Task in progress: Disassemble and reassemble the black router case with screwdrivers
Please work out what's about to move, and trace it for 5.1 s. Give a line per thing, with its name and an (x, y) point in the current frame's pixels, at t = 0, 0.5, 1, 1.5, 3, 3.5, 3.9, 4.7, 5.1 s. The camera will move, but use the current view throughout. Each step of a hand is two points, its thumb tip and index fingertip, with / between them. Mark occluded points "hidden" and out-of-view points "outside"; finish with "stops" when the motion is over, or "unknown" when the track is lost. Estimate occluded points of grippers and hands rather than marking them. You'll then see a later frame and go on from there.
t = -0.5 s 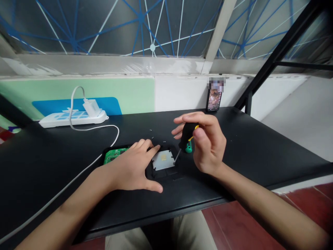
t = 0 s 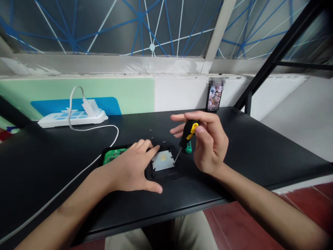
black and yellow screwdriver: (185, 139) (185, 139) (186, 139) (185, 139) (183, 122) (180, 123) (180, 123) (186, 124) (183, 128)
left hand: (162, 189)/(162, 147) (162, 189)/(161, 147) (162, 189)/(161, 146) (163, 189)/(163, 148) (171, 180)/(164, 149) (172, 176)/(166, 144) (173, 176)/(166, 145) (162, 192)/(159, 150) (161, 196)/(160, 154)
right hand: (198, 127)/(188, 116) (198, 128)/(191, 113) (195, 129)/(193, 113) (197, 128)/(190, 113) (191, 110)/(197, 105) (186, 113)/(192, 106) (188, 111)/(192, 106) (191, 110)/(196, 104) (188, 114)/(193, 105)

